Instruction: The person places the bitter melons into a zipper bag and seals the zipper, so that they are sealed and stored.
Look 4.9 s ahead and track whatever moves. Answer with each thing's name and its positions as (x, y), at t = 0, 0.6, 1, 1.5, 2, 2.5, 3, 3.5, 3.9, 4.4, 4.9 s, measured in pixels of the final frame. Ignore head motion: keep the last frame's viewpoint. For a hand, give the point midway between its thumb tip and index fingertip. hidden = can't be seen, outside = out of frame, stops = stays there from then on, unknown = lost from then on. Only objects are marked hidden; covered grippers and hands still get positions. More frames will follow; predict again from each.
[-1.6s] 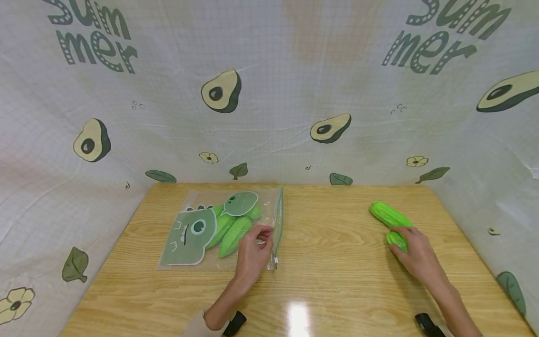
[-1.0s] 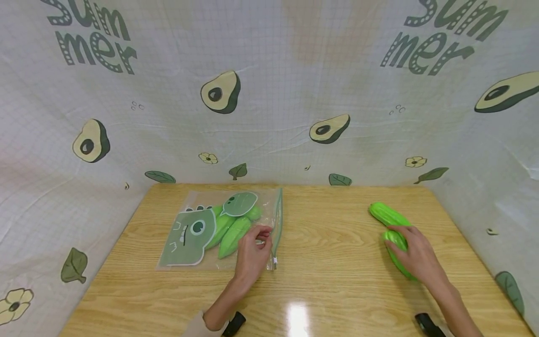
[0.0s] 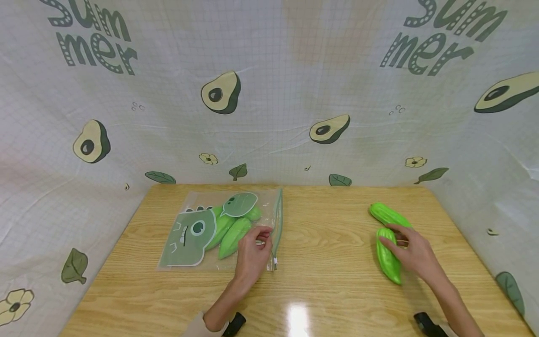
green bitter melon: (388, 256) (382, 254) (375, 249) (368, 243) (359, 239) (351, 234) (346, 230) (337, 221) (330, 217) (322, 214) (315, 211)
right hand: (388, 234) (385, 233) (383, 230) (381, 226) (375, 221) (368, 219) (365, 216) (358, 214) (351, 211) (343, 209) (335, 207)

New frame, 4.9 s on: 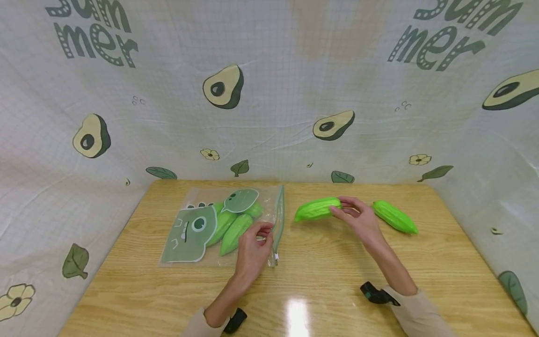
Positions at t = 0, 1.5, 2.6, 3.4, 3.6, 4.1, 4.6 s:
green bitter melon: (318, 209) (294, 207) (281, 209) (275, 210) (273, 210) (268, 211) (265, 212)
right hand: (339, 205) (311, 203) (297, 204) (291, 205) (288, 205) (283, 206) (281, 208)

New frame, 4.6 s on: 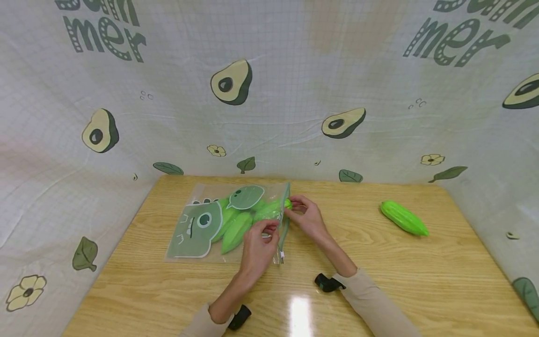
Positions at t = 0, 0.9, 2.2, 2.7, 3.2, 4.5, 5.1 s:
green bitter melon: (271, 211) (266, 212) (260, 211) (257, 210) (255, 209) (251, 210) (249, 211)
right hand: (288, 206) (283, 208) (276, 204) (274, 203) stops

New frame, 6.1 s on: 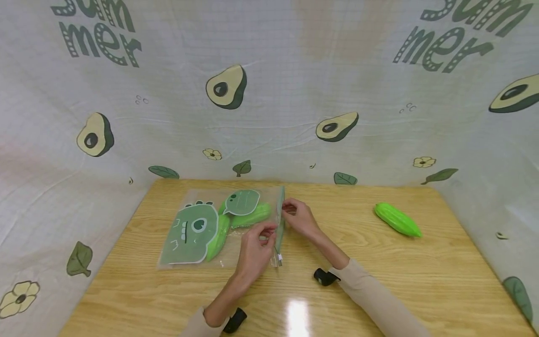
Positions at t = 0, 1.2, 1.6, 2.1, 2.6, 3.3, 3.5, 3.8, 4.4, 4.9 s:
right hand: (282, 211) (296, 215) (309, 215) (327, 215) (350, 214) (371, 211) (375, 208) (380, 208) (385, 212) (387, 212)

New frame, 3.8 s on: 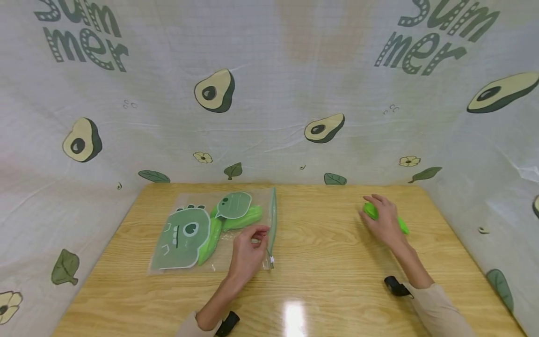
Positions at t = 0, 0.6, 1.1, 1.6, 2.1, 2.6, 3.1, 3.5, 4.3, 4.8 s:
green bitter melon: (387, 218) (386, 218) (379, 218) (373, 218) (365, 220) (353, 220) (342, 217) (331, 214) (315, 212) (302, 210)
right hand: (368, 207) (373, 210) (374, 211) (370, 206) (364, 205) (356, 203) (348, 201) (340, 199) (326, 198) (316, 198)

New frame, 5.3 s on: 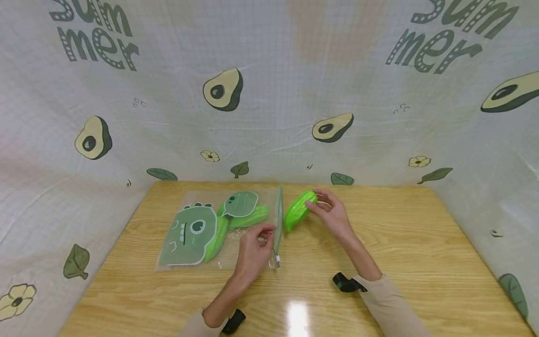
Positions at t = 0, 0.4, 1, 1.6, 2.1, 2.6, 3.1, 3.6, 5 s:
green bitter melon: (298, 210) (289, 211) (276, 215) (268, 220) (263, 222) (257, 225) (250, 228) (243, 232) (246, 238)
left hand: (275, 235) (275, 234) (276, 233) (275, 233) (273, 232) (273, 232) (274, 233) (274, 233) (280, 247)
right hand: (312, 198) (304, 200) (290, 206) (282, 214) (279, 218) (276, 220) (274, 222) (272, 224) (290, 226)

